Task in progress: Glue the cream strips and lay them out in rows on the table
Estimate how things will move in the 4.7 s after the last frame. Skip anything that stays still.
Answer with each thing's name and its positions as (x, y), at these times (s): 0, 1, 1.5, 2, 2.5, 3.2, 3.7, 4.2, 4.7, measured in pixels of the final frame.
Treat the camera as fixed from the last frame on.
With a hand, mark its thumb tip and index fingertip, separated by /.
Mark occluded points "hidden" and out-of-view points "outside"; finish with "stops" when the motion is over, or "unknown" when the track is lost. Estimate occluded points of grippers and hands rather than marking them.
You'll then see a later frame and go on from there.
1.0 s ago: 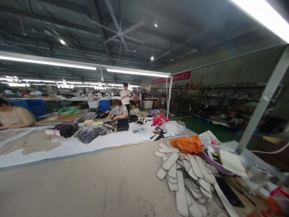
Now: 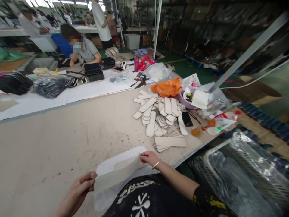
cream strip: (118, 175) (132, 165) stops
left hand: (96, 178)/(93, 185) (114, 168)/(114, 170) (114, 170)/(114, 170) (115, 169)/(112, 167) (114, 170)/(112, 167) (115, 179)/(117, 174) (115, 180)/(118, 174) (113, 182)/(118, 173) (111, 185)/(118, 174)
right hand: (138, 156)/(139, 158) (147, 157)/(150, 160) stops

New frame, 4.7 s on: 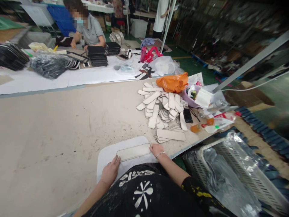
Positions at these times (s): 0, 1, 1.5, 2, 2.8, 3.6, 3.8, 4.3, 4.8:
cream strip: (134, 152) (133, 152) (132, 152) (133, 150) (130, 154) (110, 152) (110, 152) (113, 149) (115, 150)
dark-edged beige backing strip: (134, 152) (134, 152) (134, 152) (134, 152) (130, 154) (110, 152) (110, 152) (112, 149) (115, 150)
left hand: (114, 168)/(120, 159) (116, 165)/(118, 158) (140, 161)/(141, 151) (131, 162)/(132, 152) (126, 157)/(125, 152) (110, 147)/(115, 145) (107, 146)/(114, 144) (104, 139)/(107, 138) (106, 137)/(111, 137)
right hand: (149, 148)/(151, 148) (142, 156)/(141, 144) (142, 156)/(141, 144) (140, 157)/(138, 146) (135, 153)/(138, 149) (121, 158)/(125, 160) (120, 158)/(126, 162) (118, 155)/(120, 153) (118, 154)/(123, 152)

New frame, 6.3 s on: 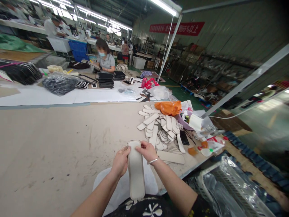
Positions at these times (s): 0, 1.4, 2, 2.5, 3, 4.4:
cream strip: (136, 170) (130, 162) (122, 159) (124, 167) (136, 168) (139, 172)
dark-edged beige backing strip: (136, 170) (130, 162) (122, 159) (124, 167) (136, 168) (139, 172)
left hand: (133, 146)/(135, 145) (128, 152)/(128, 151) (115, 152)/(119, 148) (110, 177)/(112, 174) (125, 193)/(125, 182) (135, 185)/(137, 180)
right hand: (136, 148)/(137, 147) (133, 170)/(134, 166) (132, 169)/(132, 165) (143, 151)/(142, 150) (155, 141)/(153, 144) (147, 177)/(144, 173)

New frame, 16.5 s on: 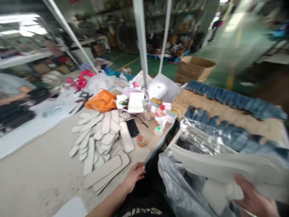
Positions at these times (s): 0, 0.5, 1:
bundle of cream strips: hidden (46, 213) (63, 193)
left hand: (143, 166)/(144, 165) outside outside

